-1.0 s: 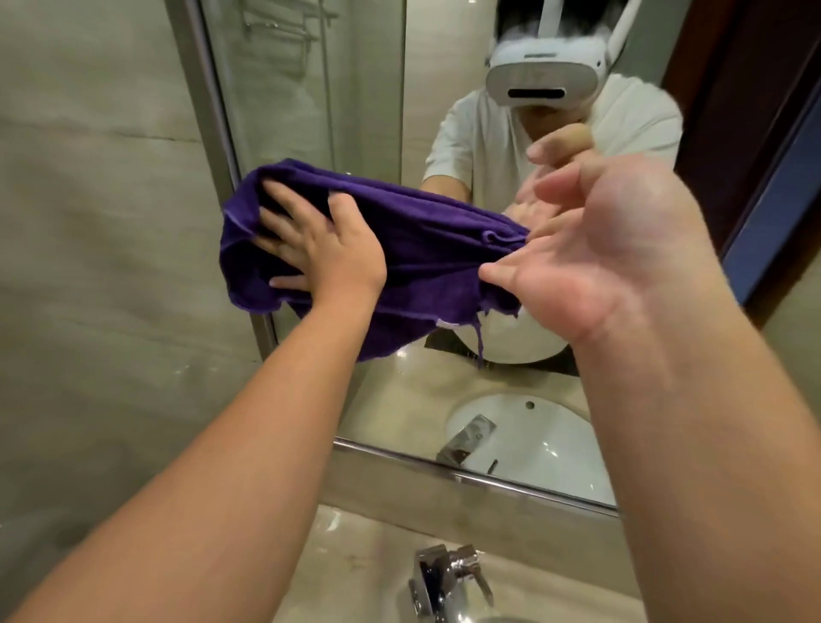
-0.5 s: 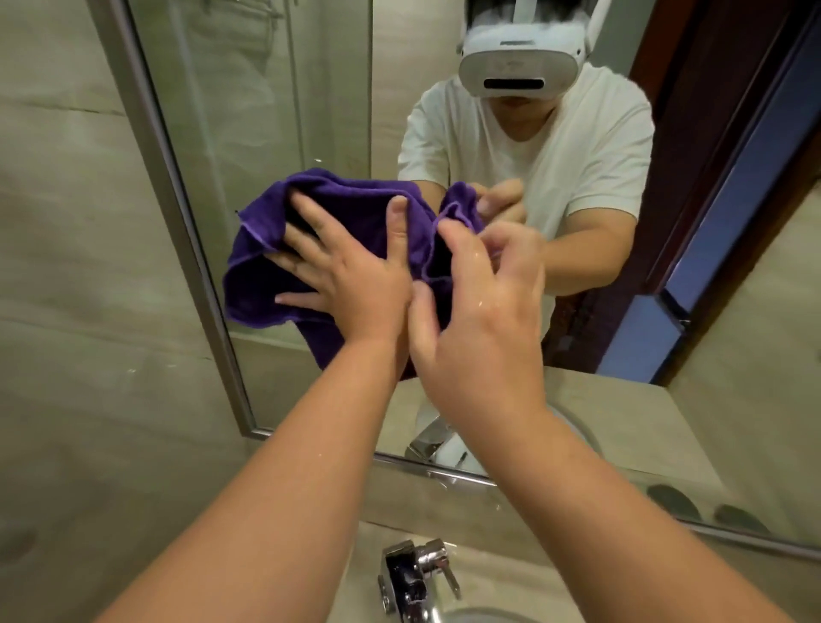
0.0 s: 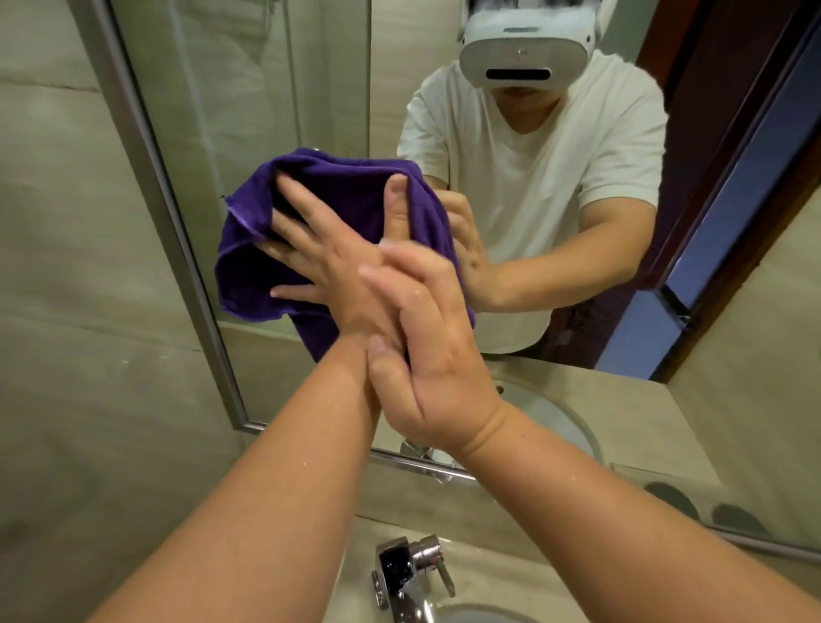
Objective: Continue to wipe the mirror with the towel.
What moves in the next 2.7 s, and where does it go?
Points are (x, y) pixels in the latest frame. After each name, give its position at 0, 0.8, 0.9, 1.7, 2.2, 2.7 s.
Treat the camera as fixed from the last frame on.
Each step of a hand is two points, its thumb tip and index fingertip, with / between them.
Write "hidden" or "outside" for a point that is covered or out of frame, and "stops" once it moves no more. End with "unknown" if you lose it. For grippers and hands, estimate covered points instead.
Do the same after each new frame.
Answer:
purple towel: (344, 244) (362, 407) (379, 423) (543, 415) (642, 435) outside
left hand: (397, 171)/(281, 175) (307, 358)/(255, 365) (321, 381)/(273, 388) (508, 360)/(420, 357) (635, 392)/(529, 371) outside
right hand: (374, 325)/(367, 270) (422, 441)/(382, 405) (443, 460)/(401, 427) (600, 447)/(578, 409) (695, 474)/(681, 434) outside

